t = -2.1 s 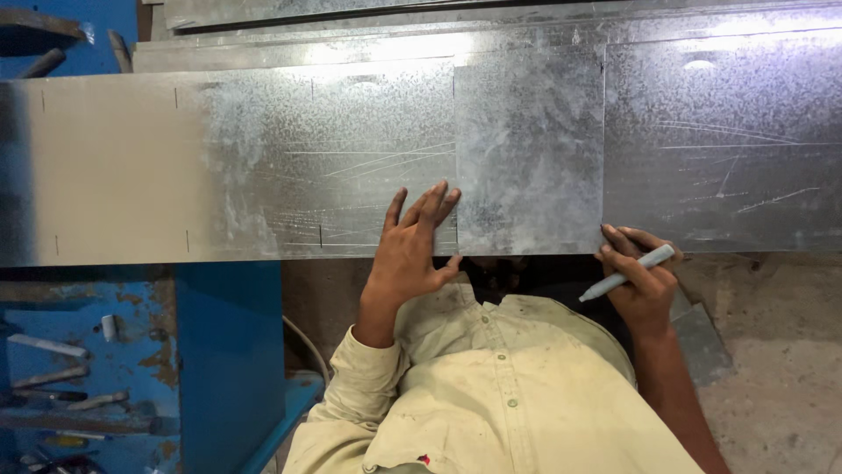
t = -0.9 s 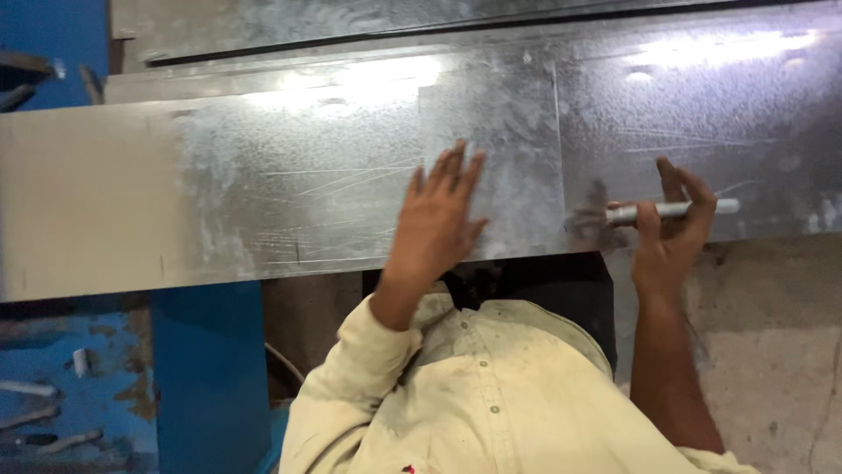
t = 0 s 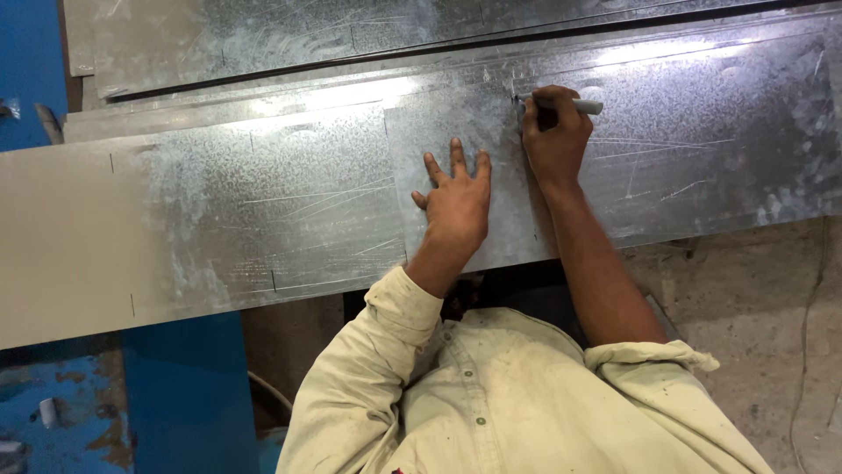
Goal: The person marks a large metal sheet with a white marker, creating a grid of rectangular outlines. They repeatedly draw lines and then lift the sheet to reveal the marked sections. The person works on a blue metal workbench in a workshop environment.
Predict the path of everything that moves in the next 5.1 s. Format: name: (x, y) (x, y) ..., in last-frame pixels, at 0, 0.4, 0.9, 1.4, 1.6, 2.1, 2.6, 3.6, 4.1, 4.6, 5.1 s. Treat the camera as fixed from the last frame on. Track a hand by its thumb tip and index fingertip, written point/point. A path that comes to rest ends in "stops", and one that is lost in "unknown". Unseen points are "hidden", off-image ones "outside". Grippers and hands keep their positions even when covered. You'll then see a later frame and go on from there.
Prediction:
white-grey marker pen: (560, 104) (560, 112) (585, 188) (590, 246) (587, 245) (592, 267) (625, 233) (529, 271) (529, 258) (563, 268) (549, 244)
small rectangular metal template plate: (462, 182) (462, 179) (461, 179) (463, 177) (463, 176) (462, 175) (447, 169) (447, 169) (362, 192) (492, 191) (481, 165)
long galvanized metal sheet: (382, 200) (382, 200) (382, 200) (382, 200) (382, 200) (382, 200) (354, 189) (265, 209) (263, 205) (348, 190) (348, 190)
left hand: (464, 213)/(482, 151) (467, 216)/(482, 148) (465, 220)/(483, 150) (463, 220)/(484, 152) (465, 220)/(485, 151) (468, 220)/(487, 151) (388, 296)/(389, 302) (237, 336)/(258, 336) (367, 197)/(316, 184) (422, 278)/(395, 227) (436, 282)/(419, 216)
right hand: (529, 101)/(535, 93) (526, 110)/(532, 105) (549, 183)/(565, 177) (552, 237)/(566, 232) (550, 238)/(562, 232) (556, 256)/(567, 252) (606, 252)/(613, 213) (513, 270)/(516, 258) (508, 268)/(513, 241) (527, 288)/(533, 246) (511, 262)/(528, 222)

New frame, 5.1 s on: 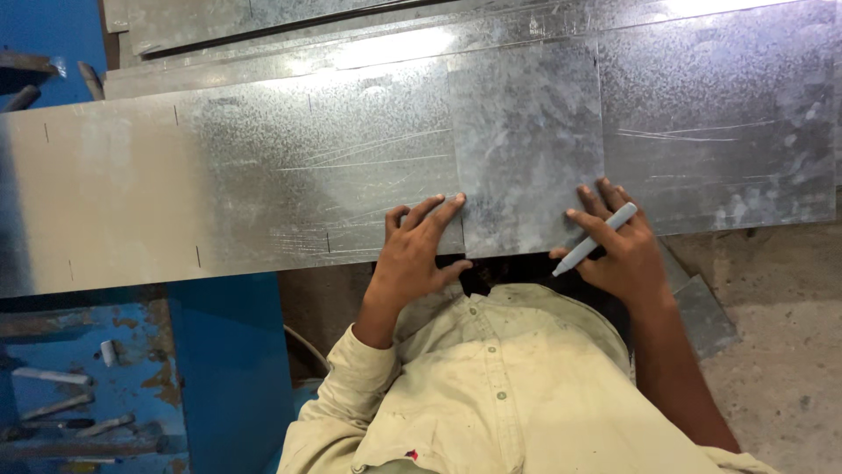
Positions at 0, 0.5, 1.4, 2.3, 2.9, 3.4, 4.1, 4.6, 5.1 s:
white-grey marker pen: (595, 238) (614, 240) (612, 238) (615, 241) (634, 251) (632, 252) (632, 252) (630, 248) (710, 218)
small rectangular metal template plate: (529, 149) (530, 149) (530, 146) (529, 144) (526, 144) (523, 145) (527, 144) (522, 146) (545, 144)
left hand: (471, 266)/(459, 198) (469, 262)/(456, 196) (470, 257)/(449, 194) (469, 256)/(455, 194) (465, 254)/(451, 195) (466, 252)/(449, 198) (463, 255)/(444, 197) (461, 254)/(445, 194) (487, 229)/(455, 162)
right hand: (551, 253)/(574, 213) (568, 249)/(590, 216) (567, 245)/(590, 215) (570, 247)/(595, 219) (602, 242)/(603, 226) (599, 242)/(601, 230) (601, 237)/(604, 233) (608, 240)/(602, 227) (675, 232)/(694, 190)

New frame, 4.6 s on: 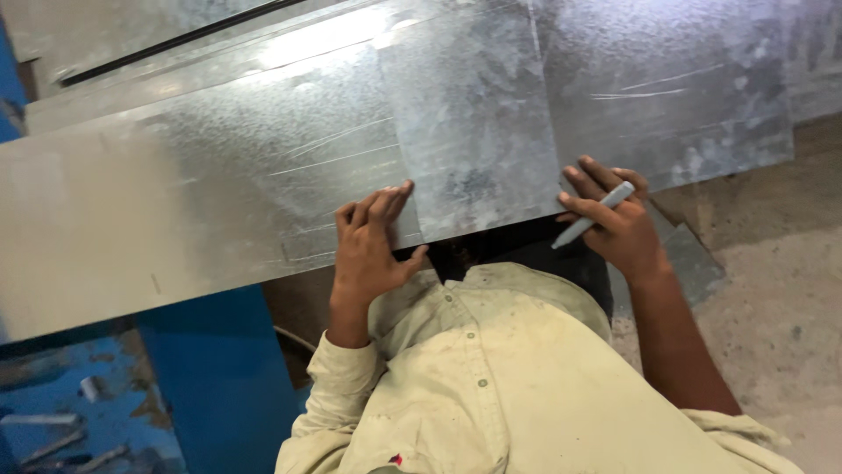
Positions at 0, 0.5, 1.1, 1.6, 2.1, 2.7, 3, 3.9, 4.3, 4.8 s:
white-grey marker pen: (593, 215) (665, 176) (600, 32) (595, 25) (601, 52) (629, 160) (631, 172) (641, 184) (669, 192) (670, 175)
small rectangular metal template plate: (468, 125) (487, 122) (489, 111) (483, 116) (489, 113) (487, 103) (488, 101) (486, 95) (475, 97) (475, 97)
long galvanized metal sheet: (342, 158) (342, 158) (342, 158) (342, 158) (342, 158) (342, 158) (342, 158) (342, 158) (325, 140) (330, 138)
left hand: (424, 247)/(394, 190) (442, 219)/(396, 156) (491, 167)/(513, 73) (488, 145)/(515, 73) (486, 148)/(517, 71) (484, 152)/(515, 76) (490, 158)/(517, 79) (479, 166)/(514, 110) (370, 252)/(363, 245) (345, 221)/(361, 233)
right hand: (572, 209)/(563, 197) (632, 195)/(646, 149) (560, 28)/(574, 22) (558, 22)/(570, 17) (564, 50)/(576, 45) (586, 152)/(605, 146) (591, 164)/(607, 160) (595, 181)/(626, 170) (643, 184)/(654, 152) (650, 155)/(656, 168)

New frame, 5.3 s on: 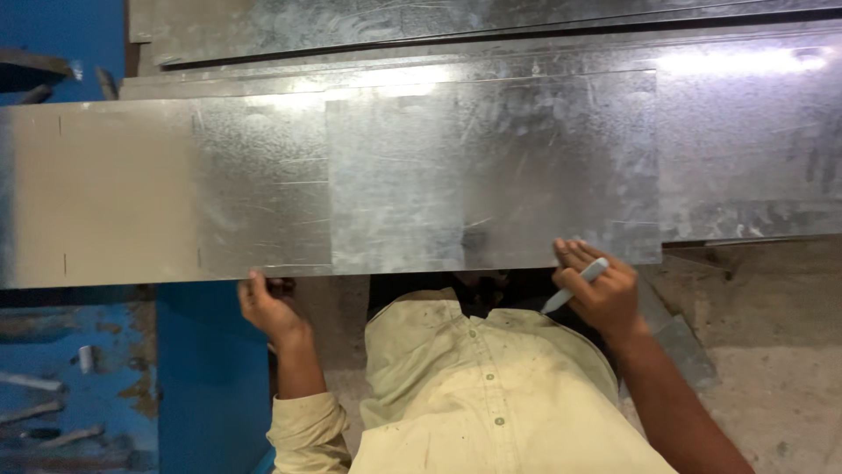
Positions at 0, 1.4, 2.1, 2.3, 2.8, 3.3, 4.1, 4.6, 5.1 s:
white-grey marker pen: (575, 286) (573, 270) (575, 269) (577, 270) (578, 271) (575, 272) (589, 273) (606, 282) (604, 284)
small rectangular metal template plate: (395, 182) (506, 181) stops
left hand: (256, 274)/(263, 273) (451, 285)/(418, 205) (450, 277)/(433, 217) (449, 277)/(437, 220) (448, 276)/(433, 223) stops
right hand: (558, 265)/(568, 275) (542, 272)/(546, 241) (544, 273)/(546, 239) (545, 274)/(548, 241) (548, 272)/(551, 244) (544, 273)/(551, 244) (557, 272)/(564, 245) (577, 269)/(585, 260) (575, 268)/(581, 262)

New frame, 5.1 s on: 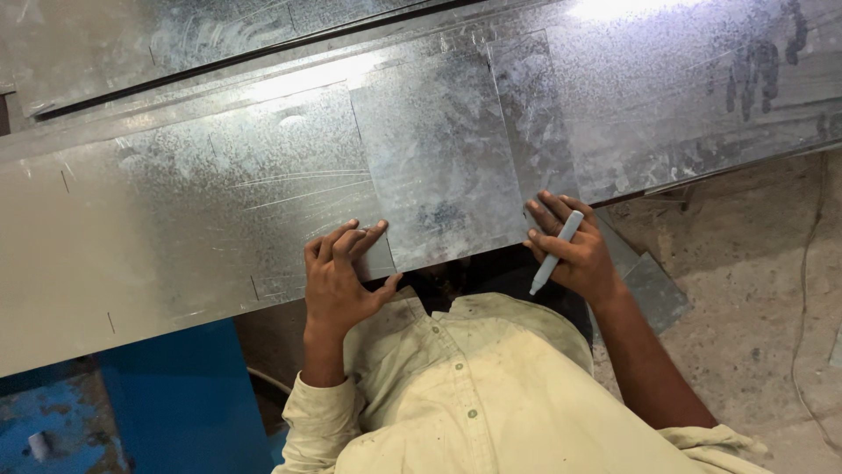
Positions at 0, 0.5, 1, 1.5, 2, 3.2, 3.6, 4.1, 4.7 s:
white-grey marker pen: (556, 252) (556, 247) (561, 242) (627, 217) (559, 61) (529, 58) (536, 77) (569, 198) (573, 231)
left hand: (400, 271)/(366, 228) (398, 272)/(371, 224) (398, 276)/(365, 223) (398, 245)/(368, 212) (444, 213)/(450, 128) (443, 204)/(454, 118) (448, 205)/(454, 117) (446, 205)/(457, 122) (445, 211)/(458, 128)
right hand: (526, 241)/(531, 235) (527, 236)/(531, 231) (534, 234)/(532, 224) (596, 207)/(609, 185) (525, 57)/(550, 41) (496, 62)/(506, 56) (497, 80)/(507, 76) (531, 189)/(548, 188) (538, 223)/(551, 223)

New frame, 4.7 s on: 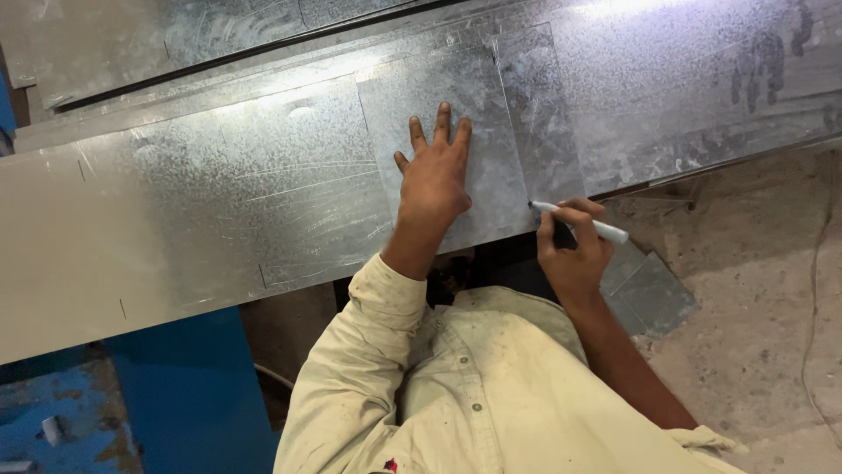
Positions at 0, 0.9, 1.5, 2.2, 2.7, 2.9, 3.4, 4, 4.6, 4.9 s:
white-grey marker pen: (579, 221) (576, 251) (447, 252) (412, 260) (407, 258) (401, 262) (377, 303) (333, 366) (345, 363) (340, 347)
small rectangular metal template plate: (446, 155) (440, 156) (430, 160) (386, 161) (377, 160) (380, 161) (331, 218) (205, 344) outside outside
long galvanized metal sheet: (270, 198) (270, 198) (231, 223) (154, 245) (144, 250) (208, 248) stops
left hand: (452, 202)/(465, 119) (393, 250)/(390, 236) (105, 352)/(108, 317) (57, 341)/(86, 321) (94, 324)/(100, 343) (202, 263)/(170, 273) (269, 249)/(227, 247) (214, 388)/(215, 378) outside outside
right hand: (544, 213)/(558, 213) (527, 241)/(563, 240) (440, 249)/(420, 244) (406, 250)/(390, 250) (391, 251)/(385, 248) (381, 261)/(384, 250) (367, 300)/(362, 295) (324, 381)/(311, 374) (337, 376)/(323, 369) (334, 360)/(318, 350)

